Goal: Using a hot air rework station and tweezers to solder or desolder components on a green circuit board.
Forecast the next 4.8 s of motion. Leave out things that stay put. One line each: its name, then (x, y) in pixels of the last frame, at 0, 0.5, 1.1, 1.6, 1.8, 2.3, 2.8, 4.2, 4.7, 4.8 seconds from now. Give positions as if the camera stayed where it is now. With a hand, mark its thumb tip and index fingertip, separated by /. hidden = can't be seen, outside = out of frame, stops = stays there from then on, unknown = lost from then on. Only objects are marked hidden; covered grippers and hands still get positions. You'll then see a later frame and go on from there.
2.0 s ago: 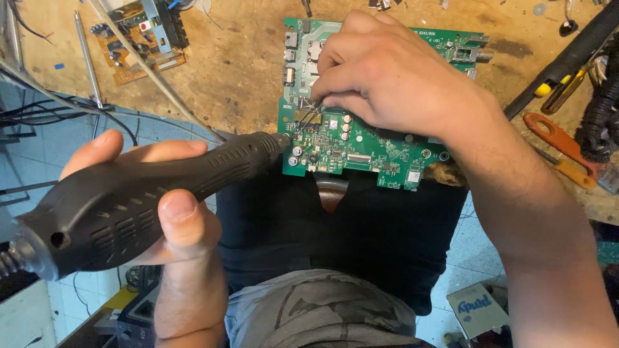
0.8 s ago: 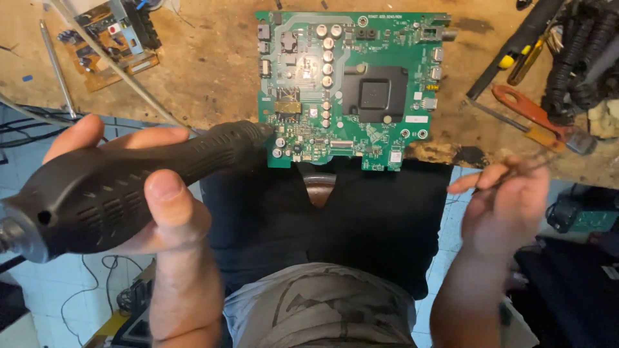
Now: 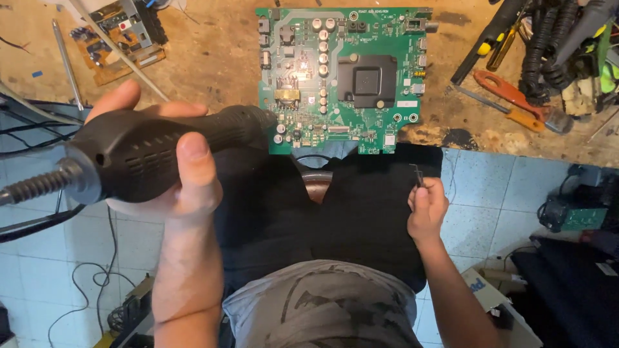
black hot air gun: (155, 150) (165, 143) (167, 138) (168, 122) (179, 117) (179, 120) (176, 137) (174, 133) stops
curved metal tweezers: (420, 180) (416, 175) (415, 170) stops
left hand: (194, 132)/(119, 109) (203, 125)/(135, 94) (209, 124)/(138, 89) (215, 106)/(140, 73) (228, 102)/(162, 64) (227, 105)/(158, 76) (227, 121)/(148, 82) (223, 120)/(147, 74) (223, 119)/(146, 75) (223, 120)/(145, 81)

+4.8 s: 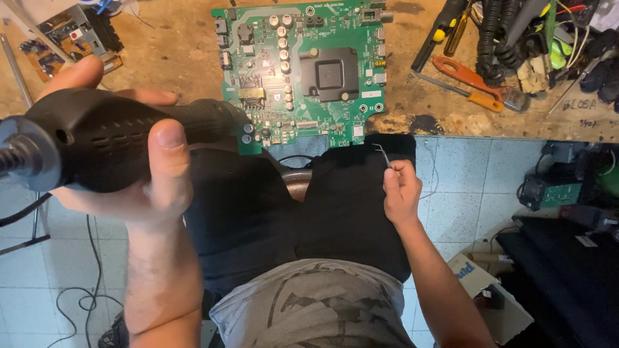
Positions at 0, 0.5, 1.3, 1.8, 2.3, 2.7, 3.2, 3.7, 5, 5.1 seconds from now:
left hand: (171, 120)/(80, 84) (170, 122)/(80, 77) (173, 119)/(90, 77) (174, 119)/(90, 74) (172, 117)/(79, 73) (173, 115)/(85, 70) (172, 113)/(76, 78) (174, 113)/(86, 72) (172, 108)/(75, 74) (176, 113)/(81, 72)

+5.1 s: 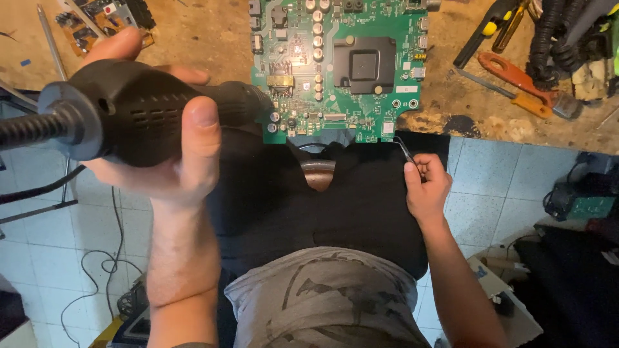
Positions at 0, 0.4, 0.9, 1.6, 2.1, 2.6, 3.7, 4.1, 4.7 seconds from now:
black hot air gun: (151, 111) (148, 121) (169, 118) (170, 117) (171, 116) (172, 117) (169, 119) (172, 118) (161, 116)
left hand: (207, 101)/(115, 54) (204, 106)/(115, 67) (227, 111)/(153, 62) (232, 111)/(161, 80) (234, 109)/(159, 77) (236, 112)/(160, 78) (235, 114)/(164, 76) (232, 112)/(151, 62) (227, 109)/(155, 66)

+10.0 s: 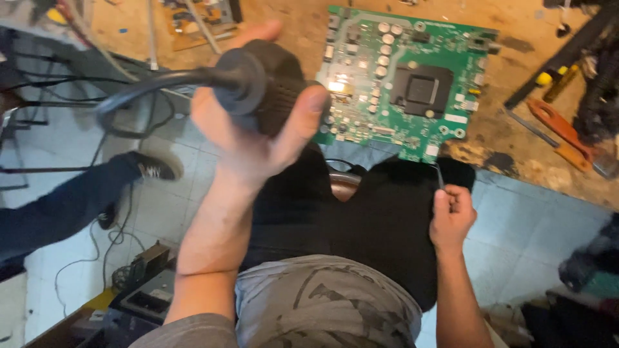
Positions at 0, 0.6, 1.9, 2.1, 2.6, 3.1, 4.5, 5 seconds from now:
black hot air gun: (266, 89) (275, 87) (277, 86) (276, 86) (277, 86) (275, 87) (253, 82) (253, 81)
curved metal tweezers: (440, 180) (442, 178) (442, 179) (442, 179) (442, 179) (442, 178) (374, 118) (367, 118)
left hand: (320, 96)/(276, 43) (325, 94)/(282, 70) (329, 94)/(283, 64) (329, 94)/(281, 57) (329, 95)/(282, 55) (329, 95)/(283, 60) (304, 81)/(245, 30) (305, 80)/(250, 25)
right hand: (441, 192)/(441, 194) (443, 192)/(444, 193) (443, 191)/(442, 194) (443, 191)/(443, 194) (443, 192)/(443, 194) (443, 192)/(443, 195) (386, 121)/(391, 125) (374, 120)/(379, 122)

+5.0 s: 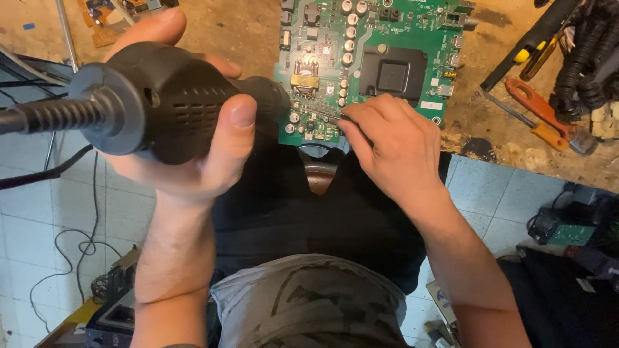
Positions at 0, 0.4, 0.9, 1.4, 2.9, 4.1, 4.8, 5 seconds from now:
curved metal tweezers: (334, 116) (331, 112) (330, 111) (329, 109) (392, 193) (384, 184) stops
left hand: (248, 94)/(162, 30) (246, 94)/(155, 30) (242, 98)/(157, 38) (250, 105)/(162, 39) (248, 98)/(162, 34) (247, 96)/(156, 34) (247, 94)/(153, 42) (246, 94)/(157, 39)
right hand: (342, 118)/(348, 119) (344, 115)/(347, 112) (345, 111)/(346, 108) (345, 109)/(346, 108) (396, 201)/(392, 194) (387, 192)/(386, 191) stops

